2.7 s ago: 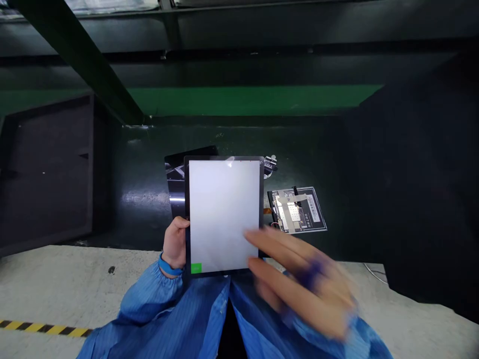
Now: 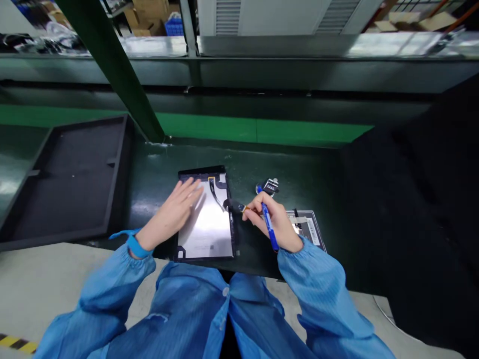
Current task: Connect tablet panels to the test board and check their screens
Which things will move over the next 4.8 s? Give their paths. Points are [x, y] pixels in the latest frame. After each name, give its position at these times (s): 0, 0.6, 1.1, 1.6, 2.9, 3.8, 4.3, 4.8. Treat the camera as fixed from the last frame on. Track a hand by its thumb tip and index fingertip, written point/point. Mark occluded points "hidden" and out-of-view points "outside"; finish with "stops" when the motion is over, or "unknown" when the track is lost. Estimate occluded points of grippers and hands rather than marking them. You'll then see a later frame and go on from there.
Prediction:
tablet display panel: [206, 216] [207, 214] [203, 225] [213, 79] [188, 126] stops
tablet display panel: [204, 170] [204, 170] [204, 170] [204, 170] [174, 207] [213, 206] [213, 206] [214, 198]
blue pen: [267, 219] [260, 225] [280, 200] [264, 221] [288, 231] [273, 234] stops
orange flex cable: [248, 209] [241, 214] [247, 226] [247, 226] [268, 214] [250, 220] [251, 220] [255, 223]
left hand: [190, 205]/[208, 191] [227, 216]/[226, 218] [179, 255]/[210, 242] [195, 91]/[199, 90] [173, 237]/[169, 231] [214, 183]/[210, 201] [217, 177]/[211, 203] [240, 218]/[234, 225]
right hand: [244, 210]/[260, 213] [243, 212]/[254, 217] [267, 195]/[267, 176] [252, 215]/[251, 205] [265, 216]/[267, 215] [251, 221]/[250, 222] [249, 222]/[248, 222] [249, 222]/[248, 226]

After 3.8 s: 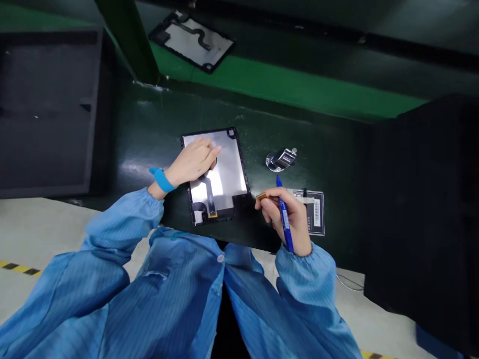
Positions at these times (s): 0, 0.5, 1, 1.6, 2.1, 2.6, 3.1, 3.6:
tablet display panel: [216, 176] [217, 175] [219, 167] [219, 167] [219, 167] [219, 167] [219, 167] [219, 171]
blue pen: [284, 214] [284, 216] [283, 217] [284, 219] [283, 220] [281, 221] [269, 221] [275, 239]
left hand: [221, 148]/[213, 169] [227, 140]/[215, 172] [250, 193]/[242, 200] [243, 195]/[239, 199] [247, 198]/[246, 200] [248, 202]/[247, 206] [244, 202]/[246, 201] [206, 203]/[201, 166]
right hand: [261, 198]/[258, 199] [259, 198]/[257, 198] [259, 199]/[256, 203] [259, 201]/[257, 205] [257, 204]/[255, 207] [255, 205]/[255, 210] [250, 207]/[254, 215] [238, 209]/[243, 212]

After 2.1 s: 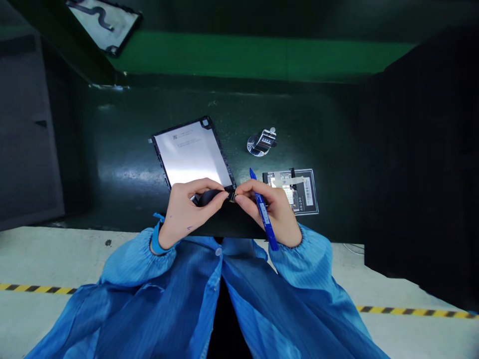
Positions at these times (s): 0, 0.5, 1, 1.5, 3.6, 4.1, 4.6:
tablet display panel: [192, 164] [192, 164] [192, 164] [196, 167] hidden hidden [198, 191]
blue pen: [263, 209] [261, 211] [251, 212] [253, 232] [315, 201] [310, 198] [277, 236]
orange flex cable: [242, 194] [242, 196] [248, 194] [254, 192] stops
left hand: [225, 192]/[225, 195] [226, 196]/[226, 200] [222, 197]/[225, 195] [190, 203]/[178, 166] unknown
right hand: [235, 196]/[235, 200] [233, 198]/[235, 203] [231, 201]/[236, 208] [215, 206]/[223, 207] [305, 177]/[297, 175] [300, 175]/[294, 173] [253, 213]/[252, 196]

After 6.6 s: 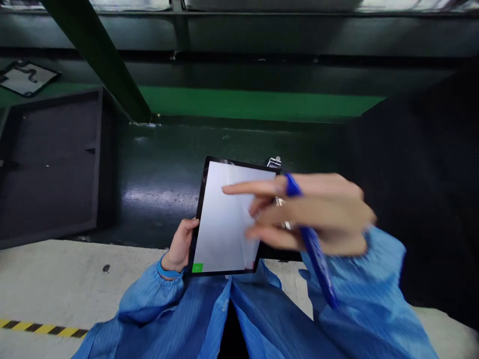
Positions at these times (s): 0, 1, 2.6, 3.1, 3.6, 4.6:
tablet display panel: [233, 217] [242, 235] [223, 212] [224, 209] [205, 205] [215, 244]
blue pen: [311, 241] [282, 157] [386, 258] [264, 244] [318, 220] [292, 230]
orange flex cable: [266, 214] [266, 214] [266, 214] [266, 214] [266, 214] [284, 198]
left hand: [199, 220]/[204, 224] [192, 208]/[190, 201] [190, 211]/[197, 214] [189, 207]/[200, 209] [174, 207]/[173, 208] [192, 224]/[208, 209]
right hand: [232, 213]/[247, 219] [260, 145]/[261, 125] [264, 288]/[240, 264] [252, 219]/[237, 214] [307, 199]/[299, 198] [256, 209]/[257, 209]

